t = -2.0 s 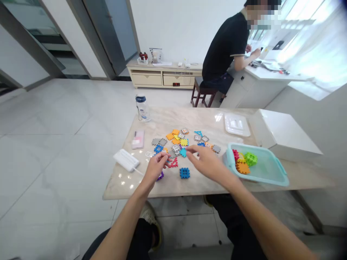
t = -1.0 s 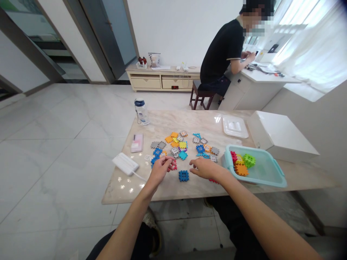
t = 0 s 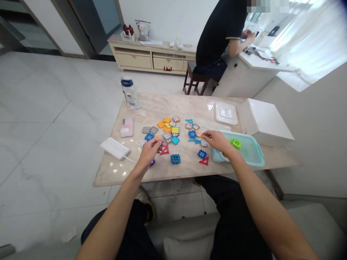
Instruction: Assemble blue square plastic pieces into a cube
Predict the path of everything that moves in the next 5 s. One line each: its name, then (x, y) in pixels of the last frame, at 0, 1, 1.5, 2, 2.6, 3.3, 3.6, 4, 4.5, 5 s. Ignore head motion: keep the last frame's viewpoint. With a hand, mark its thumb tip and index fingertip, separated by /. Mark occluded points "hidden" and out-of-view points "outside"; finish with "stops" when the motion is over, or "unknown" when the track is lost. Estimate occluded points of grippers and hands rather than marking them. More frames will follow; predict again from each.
blue square plastic piece: hidden (161, 148) (161, 148) (161, 148) (161, 148) (157, 154) (162, 148) (177, 157) stops
left hand: (163, 141)/(165, 143) (147, 148)/(147, 144) (157, 150)/(158, 144) (157, 149)/(158, 142) (158, 144)/(159, 143) (144, 145)/(147, 144) (146, 145)/(149, 144) (156, 145)/(157, 144) stops
right hand: (204, 137)/(202, 137) (184, 150)/(184, 145) (189, 149)/(190, 146) (189, 150)/(190, 148) (176, 152)/(174, 149) (161, 159)/(163, 151) (166, 153)/(165, 145) (179, 162)/(177, 155) stops

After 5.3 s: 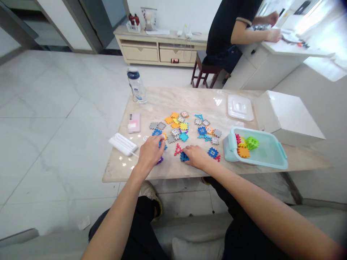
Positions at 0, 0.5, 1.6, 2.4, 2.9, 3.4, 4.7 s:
blue plastic cube assembly: (184, 157) (181, 158) (183, 145) (175, 147) (174, 148) (179, 146) (178, 146)
left hand: (163, 142)/(165, 141) (163, 142)/(165, 142) (187, 152)/(183, 137) (176, 147)/(179, 148) (175, 146)/(178, 149) (179, 146)/(179, 145) (172, 140)/(180, 143)
right hand: (186, 162)/(184, 154) (185, 162)/(181, 156) (181, 148)/(178, 144) (175, 156)/(170, 140) (172, 159)/(168, 141) (177, 153)/(173, 144) (176, 156)/(174, 138)

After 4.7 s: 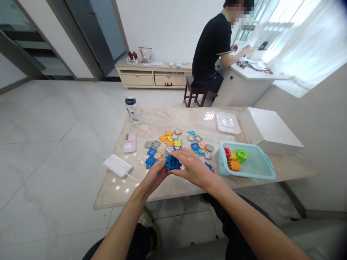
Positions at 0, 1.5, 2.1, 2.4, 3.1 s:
blue plastic cube assembly: (172, 163) (170, 166) (173, 168) (172, 166) (181, 163)
left hand: (166, 158)/(174, 160) (168, 162)/(173, 161) (169, 166)/(177, 164) (170, 166)/(177, 162) (167, 158)/(171, 160)
right hand: (171, 173)/(168, 156) (168, 174)/(164, 159) (172, 176)/(164, 162) (171, 175)/(165, 161) (181, 172)/(176, 161)

